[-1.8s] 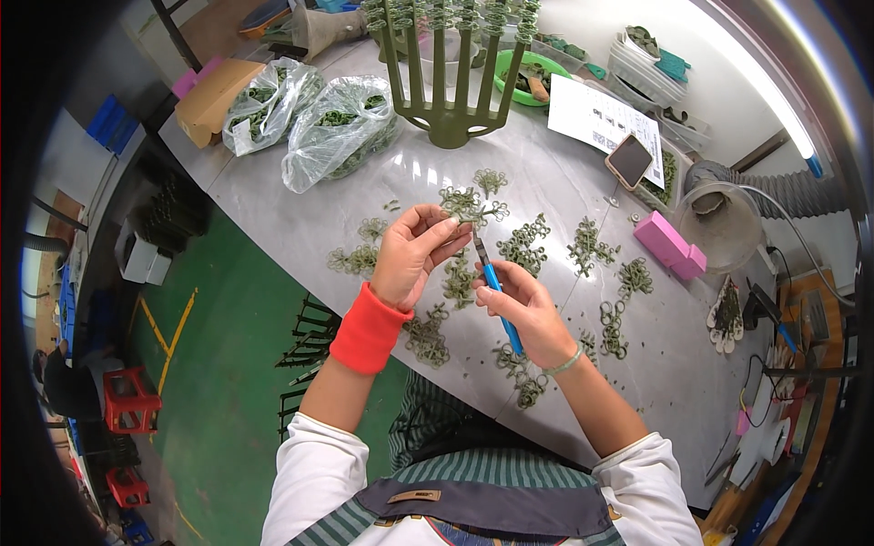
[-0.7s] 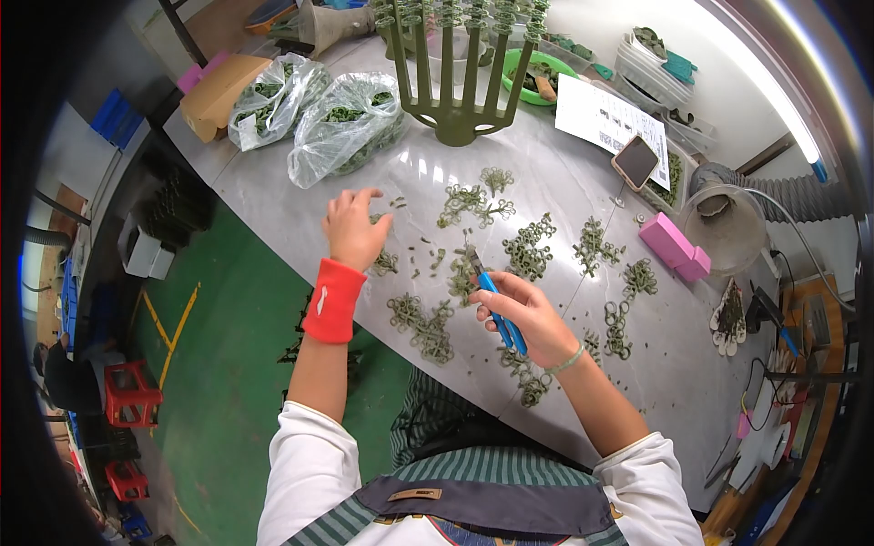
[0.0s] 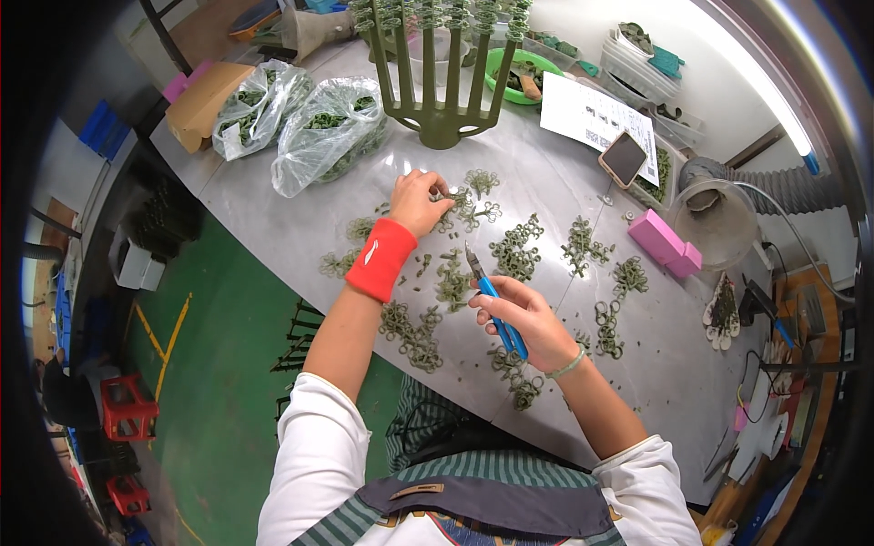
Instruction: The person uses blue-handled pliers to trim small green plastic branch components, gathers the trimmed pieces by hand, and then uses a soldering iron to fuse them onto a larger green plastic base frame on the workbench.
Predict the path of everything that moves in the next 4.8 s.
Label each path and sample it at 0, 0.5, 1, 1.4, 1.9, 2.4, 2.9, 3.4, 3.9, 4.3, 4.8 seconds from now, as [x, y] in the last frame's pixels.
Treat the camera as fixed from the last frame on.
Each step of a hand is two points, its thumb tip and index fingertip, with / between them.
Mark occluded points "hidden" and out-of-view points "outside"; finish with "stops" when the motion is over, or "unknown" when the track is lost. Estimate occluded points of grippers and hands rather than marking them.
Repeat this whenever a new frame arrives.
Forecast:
small green plastic sprig: [447, 201] [460, 215] [460, 231] [440, 241] hidden hidden hidden hidden hidden hidden hidden
small green plastic sprig: hidden hidden hidden hidden [451, 225] [449, 221] [454, 225] [451, 241] [401, 237] hidden hidden
left hand: [448, 205]/[440, 191] [448, 217]/[449, 212] [450, 228]/[451, 223] [437, 239]/[438, 232] [433, 223]/[426, 204] [452, 240]/[443, 217] [447, 227]/[447, 223] [442, 240]/[442, 232] [410, 240]/[410, 233] [445, 200]/[444, 190] [468, 204]/[461, 199]
right hand: [486, 299]/[474, 290] [485, 287]/[479, 271] [481, 297]/[478, 269] [473, 309]/[469, 284] [473, 313]/[467, 291] [482, 310]/[475, 290] [487, 306]/[480, 285] [484, 308]/[478, 279] [474, 314]/[467, 291] [483, 311]/[477, 287] [492, 306]/[486, 286]

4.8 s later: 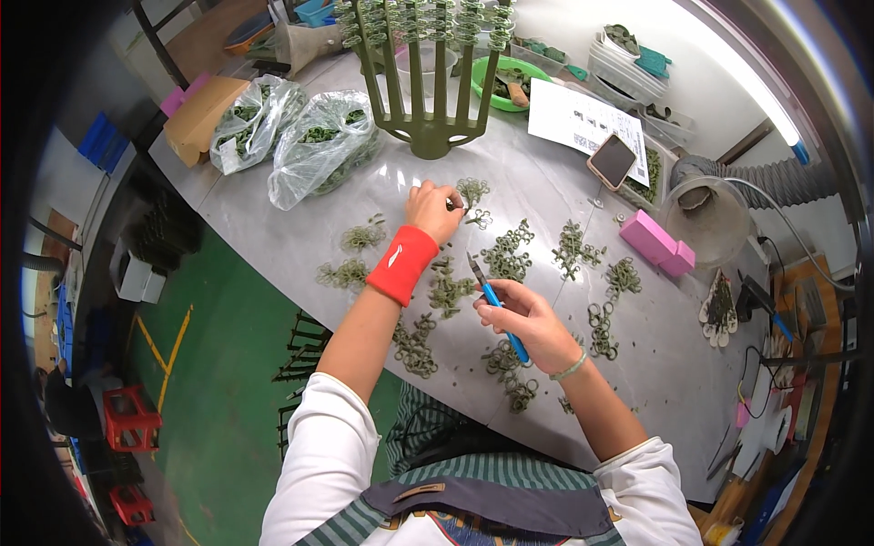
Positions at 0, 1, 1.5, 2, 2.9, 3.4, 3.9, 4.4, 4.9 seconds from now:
small green plastic sprig: [455, 203] [451, 214] [450, 233] [441, 238] [426, 247] hidden hidden hidden hidden
left hand: [462, 212]/[455, 208] [457, 226]/[453, 209] [452, 237]/[456, 230] unknown

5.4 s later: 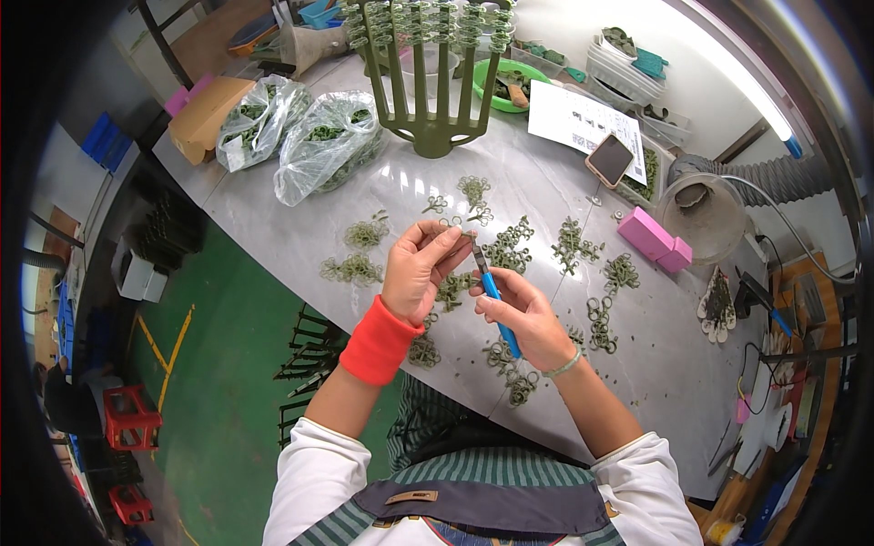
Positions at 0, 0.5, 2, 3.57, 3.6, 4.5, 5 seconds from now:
blue-handled pliers: [490, 288] [485, 290] [492, 291] [507, 299] [508, 299] [500, 290] [490, 296]
small green plastic sprig: [479, 214] [479, 214] [479, 214] [481, 216] [482, 215] [464, 229] [450, 241]
left hand: [451, 234]/[448, 230] [445, 237]/[441, 236] [441, 218]/[443, 206] [472, 218]/[481, 201] [473, 216]/[483, 199] [463, 232]/[465, 224] [454, 246]/[453, 236]
right hand: [484, 301]/[477, 276] [479, 304]/[472, 279] [487, 308]/[480, 285] [499, 310]/[493, 286] [501, 309]/[496, 286] [492, 306]/[488, 276] [487, 315]/[481, 283]

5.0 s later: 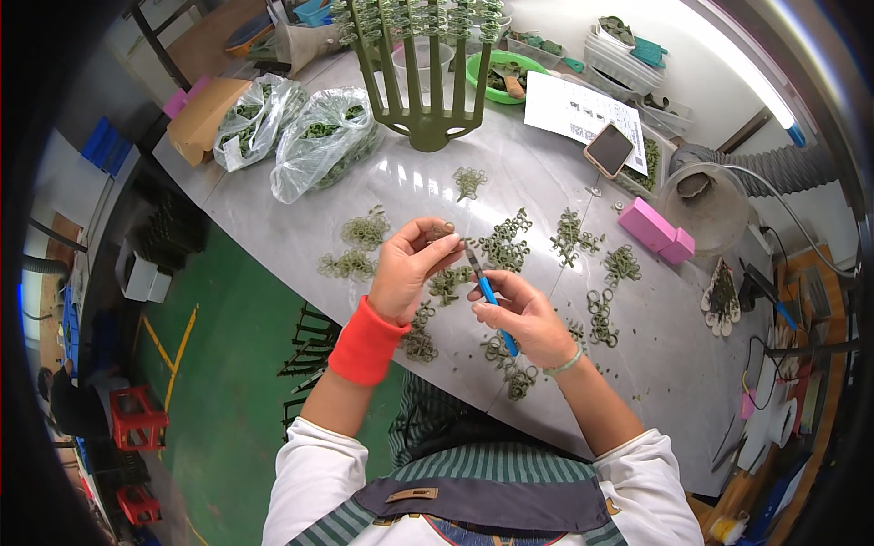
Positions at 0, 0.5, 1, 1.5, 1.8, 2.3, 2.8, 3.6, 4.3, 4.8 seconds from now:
blue-handled pliers: [486, 289] [489, 293] [499, 292] [488, 292] [483, 294] [479, 309] [489, 306] [493, 296] [484, 303] [489, 312]
small green plastic sprig: hidden [447, 197] [446, 198] [451, 229] [449, 242] [407, 260] hidden hidden hidden hidden
small green plastic sprig: hidden hidden hidden [467, 179] [467, 179] [467, 179] [467, 179] [452, 206] [455, 246] hidden
left hand: [448, 240]/[448, 229] [452, 207]/[452, 189] [455, 209]/[453, 190] [444, 236]/[446, 229] [443, 246]/[445, 239] [420, 264]/[420, 253] [460, 179]/[449, 163] [440, 209]/[445, 205] [441, 253]/[440, 247] [401, 254]/[391, 237]
right hand: [483, 309]/[477, 277] [484, 309]/[480, 287] [492, 303]/[488, 283] [481, 309]/[478, 277] [476, 313]/[474, 279] [471, 323]/[468, 296] [484, 320]/[481, 294] [485, 312]/[483, 289] [475, 317]/[473, 286] [481, 326]/[477, 299]

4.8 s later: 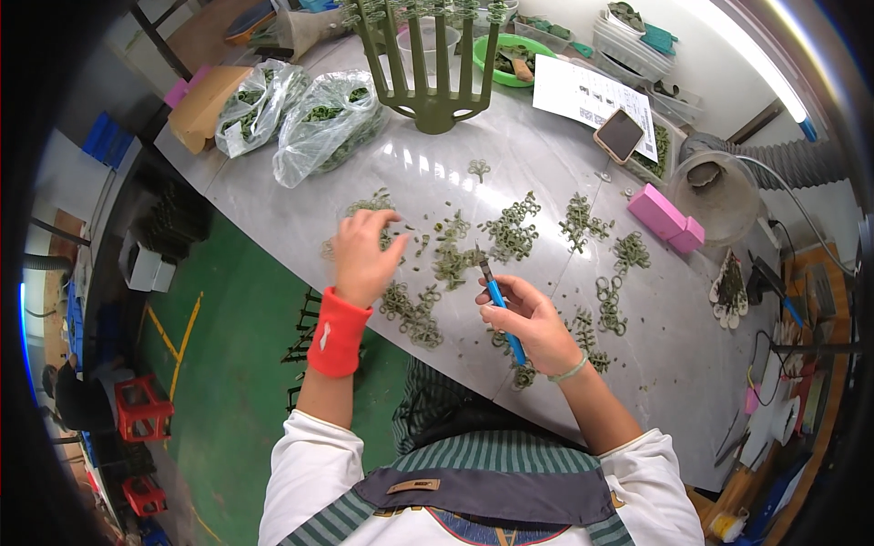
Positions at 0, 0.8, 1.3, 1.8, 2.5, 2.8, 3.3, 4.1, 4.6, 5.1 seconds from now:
blue-handled pliers: [496, 298] [514, 321] [507, 350] [504, 348] [530, 332] [535, 333] [521, 340] [497, 343] [642, 361] [683, 391]
small green plastic ring piece: hidden [463, 278] [466, 306] [407, 267] hidden hidden hidden hidden hidden hidden
small green plastic sprig: [479, 169] [479, 169] [479, 169] [479, 169] [478, 174] [481, 210] [484, 279] hidden hidden hidden
left hand: [405, 237]/[394, 221] [460, 281]/[462, 273] [462, 308]/[466, 298] [417, 275]/[413, 261] [478, 183]/[470, 164] [480, 211]/[480, 201] [473, 280]/[474, 273] [381, 253]/[373, 240] [395, 227]/[381, 189] [410, 302]/[398, 261]
right hand: [488, 312]/[483, 284] [508, 342]/[505, 309] [505, 372]/[500, 332] [503, 369]/[495, 334] [520, 356]/[515, 324] [520, 355]/[516, 322] [505, 355]/[506, 317] [507, 339]/[485, 335] [638, 371]/[634, 345] [680, 387]/[698, 381]

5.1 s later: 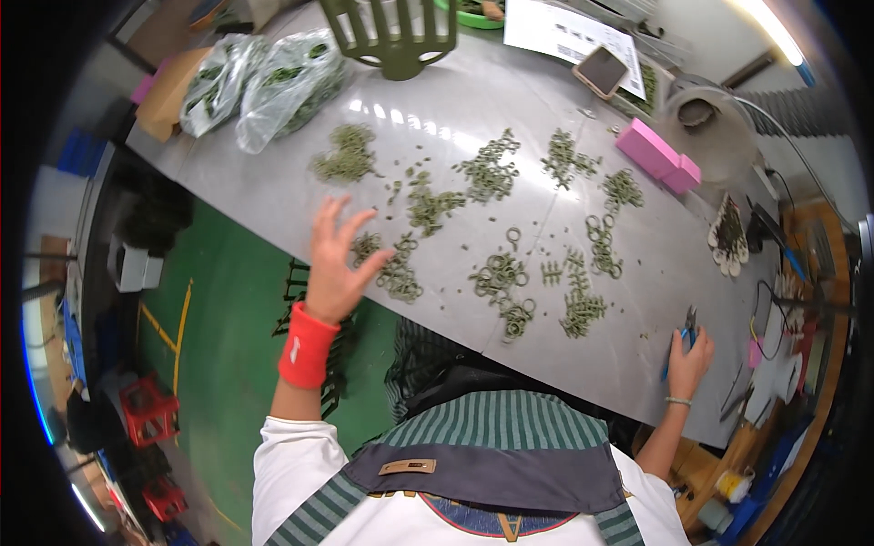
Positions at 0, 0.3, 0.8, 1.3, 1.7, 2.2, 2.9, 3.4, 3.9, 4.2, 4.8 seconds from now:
pile of green plastic rings: [392, 268] [385, 278] [345, 256] [321, 228] [335, 223] [324, 220] [313, 228] stops
pile of dark green plastic stems: [430, 205] [430, 205] [424, 207] [429, 202] [442, 217] [444, 223] [426, 225] [411, 233] stops
bunch of tiny green offcuts: [396, 187] [396, 187] [396, 187] [396, 187] [396, 187] [396, 187] [395, 185] [395, 183] [389, 196] [378, 202] [368, 330]
left hand: [386, 254]/[369, 213] [422, 287]/[401, 239] [392, 261]/[378, 232] [389, 228]/[377, 199] [375, 230]/[366, 205] [362, 227]/[347, 206] [379, 204]/[376, 190] [371, 195]/[376, 169] [349, 286]/[358, 273] [370, 330]/[386, 326] [365, 296]/[387, 299]
right hand: [682, 335]/[700, 329] [547, 295]/[551, 270] [425, 233]/[418, 209] [416, 210]/[418, 182] [436, 226]/[438, 203] [420, 167]/[413, 143] [435, 230]/[435, 211] [423, 184]/[403, 157] [383, 197]/[385, 167] [376, 205]/[375, 194] [349, 333]/[359, 329]

